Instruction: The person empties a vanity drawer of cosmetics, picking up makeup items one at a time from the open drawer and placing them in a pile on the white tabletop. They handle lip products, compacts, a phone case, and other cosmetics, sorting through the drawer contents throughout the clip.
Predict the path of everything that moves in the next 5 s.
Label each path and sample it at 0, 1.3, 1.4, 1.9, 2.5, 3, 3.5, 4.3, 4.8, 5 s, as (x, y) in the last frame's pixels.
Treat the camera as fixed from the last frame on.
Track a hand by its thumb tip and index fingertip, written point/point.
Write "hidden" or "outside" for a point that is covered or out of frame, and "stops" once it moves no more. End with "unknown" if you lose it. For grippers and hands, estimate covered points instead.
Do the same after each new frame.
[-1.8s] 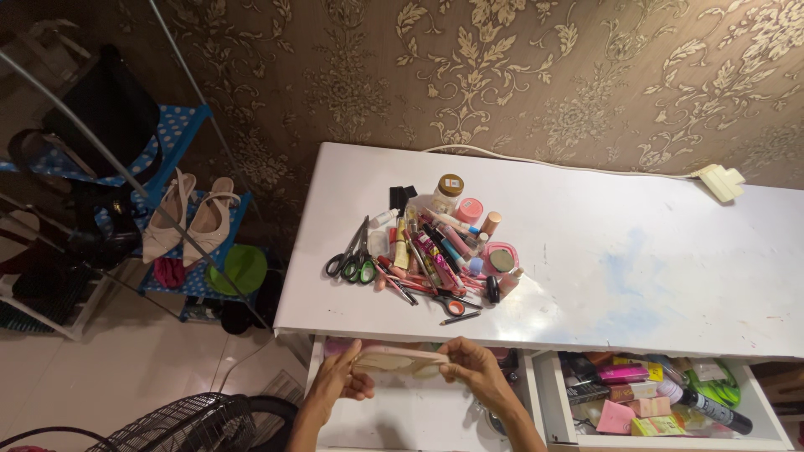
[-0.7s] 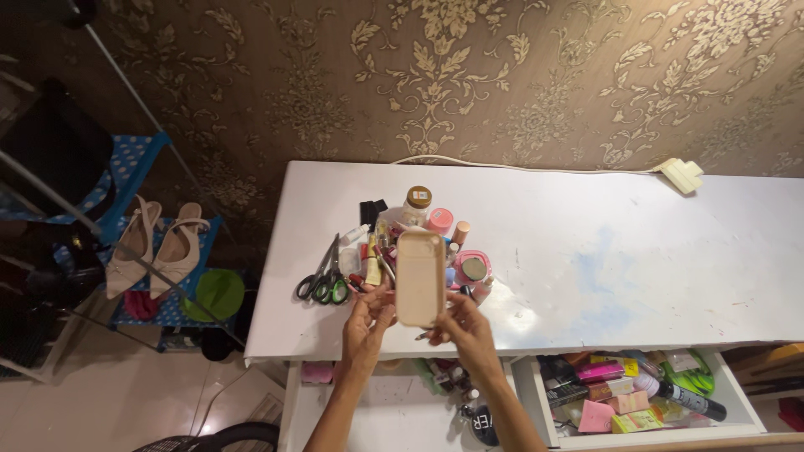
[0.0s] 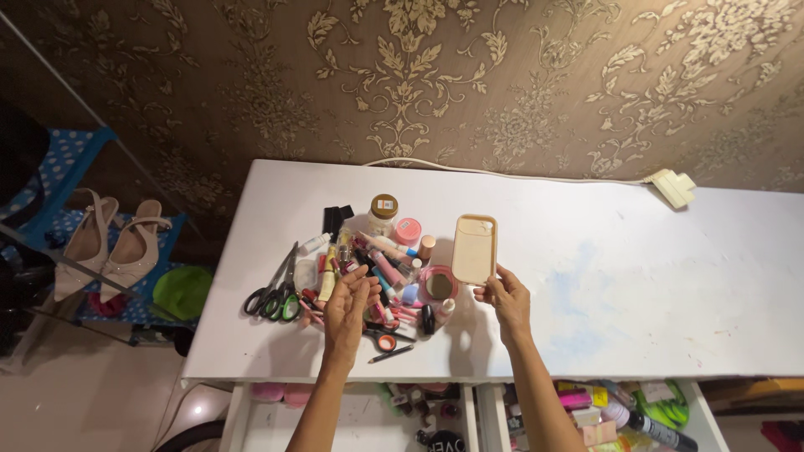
beige phone case: (474, 249) (449, 222) stops
small clear bottle with black cap: hidden (423, 435) (425, 434) (413, 430) (462, 334) (454, 303) (455, 311) stops
left hand: (363, 283)/(365, 269) (395, 401)/(400, 399) (391, 408)/(397, 402) (371, 432)/(378, 421) (380, 370)/(387, 364) (377, 360)/(384, 355) (386, 387)/(394, 381) (389, 412)/(387, 394) (397, 399)/(390, 379) (396, 403)/(391, 389)
right hand: (491, 275)/(491, 263) (435, 430)/(429, 420) (428, 445)/(425, 430) (418, 437)/(416, 422) (464, 331)/(467, 317) (457, 305)/(456, 292) (467, 332)/(470, 312) (461, 369)/(460, 357) stops

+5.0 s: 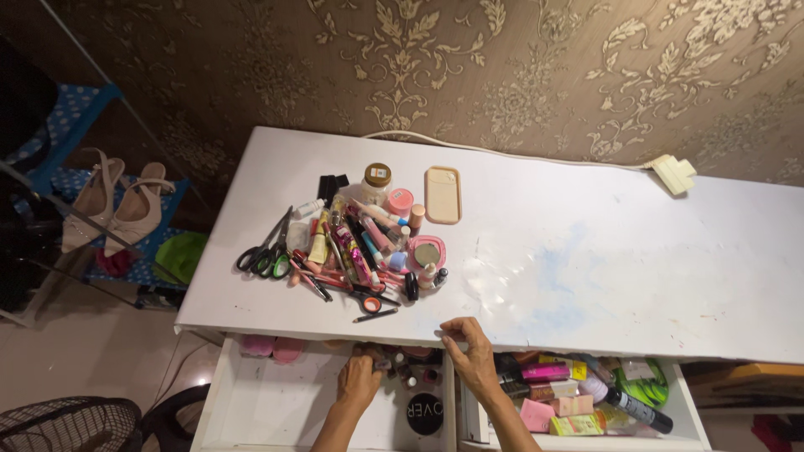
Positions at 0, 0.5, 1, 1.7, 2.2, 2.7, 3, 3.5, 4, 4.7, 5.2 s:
small purple cosmetic with white label: hidden (366, 333) (351, 236) (351, 225) stops
round jar with pink lid: (288, 349) (288, 349) (288, 349) (288, 349) (288, 349) (288, 349) (288, 349) (288, 349) (297, 347) (313, 365) (293, 292)
left hand: (383, 369)/(379, 357) (371, 339)/(364, 330) (348, 241)/(344, 225) (307, 319)/(311, 314) (273, 330)/(273, 326) (327, 234)/(327, 227) (290, 305)/(295, 308) (295, 352)/(281, 334) (315, 358)/(288, 335) (323, 379)/(304, 356) (307, 307)/(287, 276)
right hand: (444, 338)/(446, 329) (439, 325)/(439, 321) (440, 322)/(439, 318) (434, 331)/(432, 326) (406, 332)/(404, 327) (407, 328)/(405, 323) (407, 330)/(406, 323) (393, 327)/(392, 322) (393, 325)/(392, 320) (392, 324)/(390, 318) (382, 309)/(381, 305)

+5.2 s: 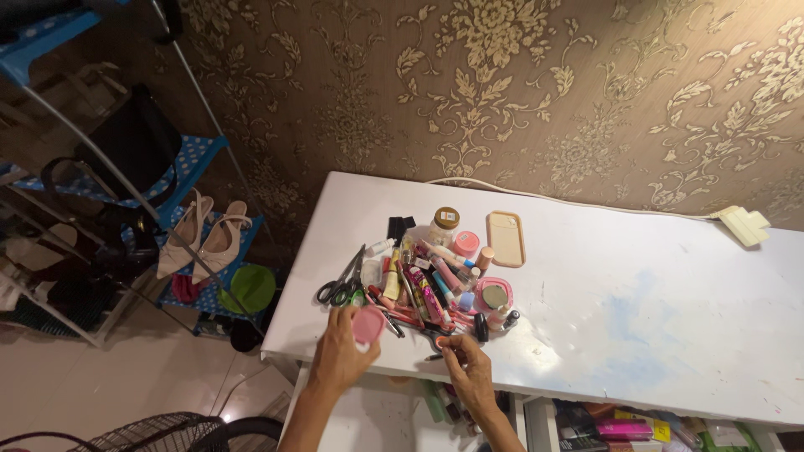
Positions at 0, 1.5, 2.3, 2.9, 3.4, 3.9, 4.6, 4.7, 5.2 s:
round jar with pink lid: (367, 325) (393, 237) stops
left hand: (375, 341)/(358, 310) (385, 245)/(377, 228) (325, 384)/(320, 375) (347, 377)/(323, 366) (332, 371)/(323, 369) (336, 366)/(327, 363) (349, 380)/(328, 374) (347, 384)/(327, 374) (331, 388)/(325, 365)
right hand: (444, 348)/(443, 344) (447, 326)/(448, 319) (417, 383)/(414, 373) (407, 403)/(407, 391) (404, 405)/(405, 393) (408, 406)/(408, 396) (413, 416)/(412, 403) stops

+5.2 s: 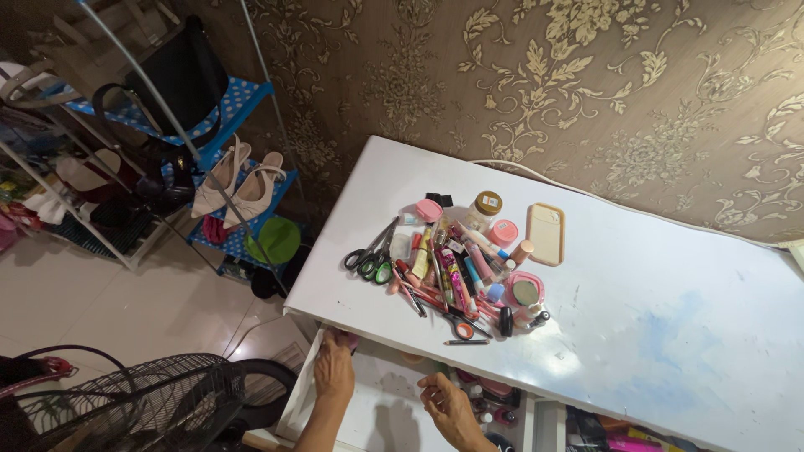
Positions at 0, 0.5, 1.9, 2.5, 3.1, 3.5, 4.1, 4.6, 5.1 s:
small bright pink plastic case: (348, 340) hidden (364, 358) (400, 389) (421, 372) (429, 359) (411, 337) (404, 322) (402, 308)
left hand: (343, 350)/(340, 327) (357, 358)/(344, 331) (370, 361)/(355, 345) (389, 374)/(397, 380) (418, 383)/(413, 358) (420, 371)/(423, 344) (401, 328)/(410, 320) (399, 324)/(405, 311) (401, 314)/(408, 300)
right hand: (422, 395)/(423, 384) (426, 397)/(426, 386) (415, 393)/(412, 383) (410, 399)/(407, 368) (434, 380)/(425, 360) (448, 369)/(437, 343) (424, 339)/(419, 320) (416, 326)/(416, 307) (409, 322)/(416, 301)

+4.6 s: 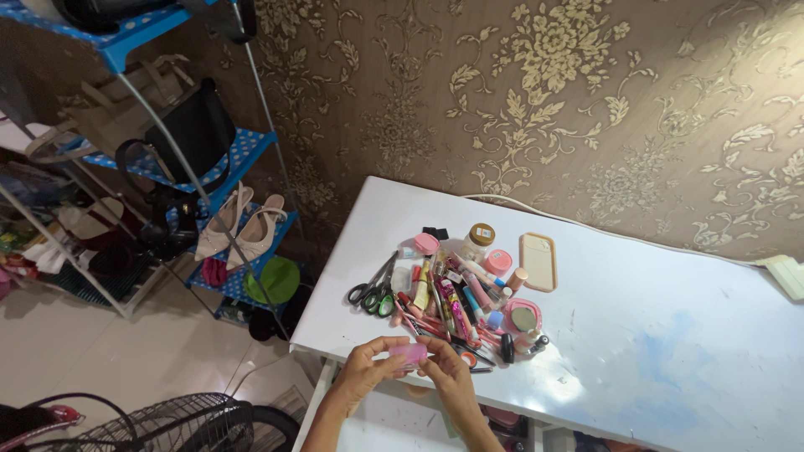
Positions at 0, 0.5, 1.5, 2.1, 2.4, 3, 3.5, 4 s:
small bright pink plastic case: (408, 354) (405, 340) (402, 336) (394, 321) (390, 299) (370, 255) stops
left hand: (403, 355)/(408, 343) (405, 346)/(410, 331) (401, 342)/(408, 327) (394, 325)/(401, 316) (389, 305)/(392, 289) (372, 256)/(365, 248) (360, 269)/(368, 252) (352, 276)/(360, 259)
right hand: (420, 358)/(418, 338) (413, 354)/(419, 333) (417, 348)/(424, 340) (407, 330)/(410, 325) (404, 308)/(405, 301) (407, 281)/(408, 267) (411, 287)/(412, 272) (406, 300)/(407, 285)

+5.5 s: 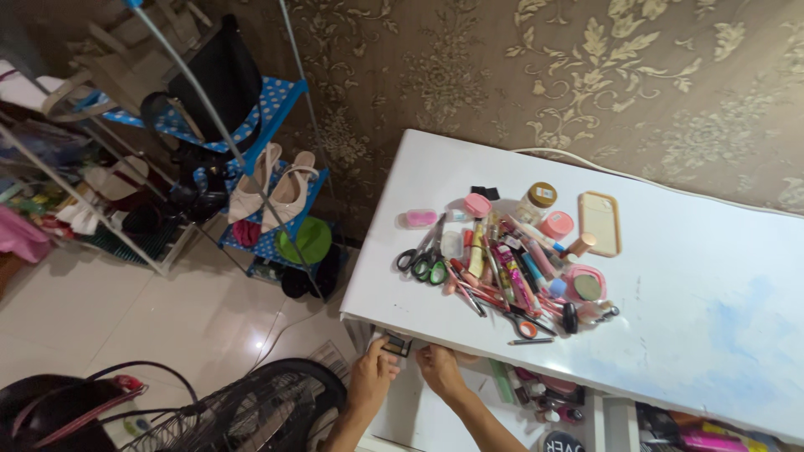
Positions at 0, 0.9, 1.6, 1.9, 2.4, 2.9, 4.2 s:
small translucent pale pink case: hidden (403, 361) (424, 314) (418, 269) (392, 238) (403, 238) (403, 238)
white vanity drawer: (471, 408) (471, 408) (471, 408) (471, 408) (471, 408) (471, 408) (472, 431)
left hand: (387, 346)/(392, 330) (385, 356)/(385, 344) (412, 317)/(409, 304) (408, 265)/(403, 256) (389, 231)/(381, 222) (404, 274)/(407, 275) (428, 451)/(413, 446)
right hand: (408, 344)/(413, 333) (409, 370)/(416, 348) (432, 328)/(439, 309) (428, 285)/(433, 262) (440, 278)/(442, 259) (451, 328)/(453, 318) outside

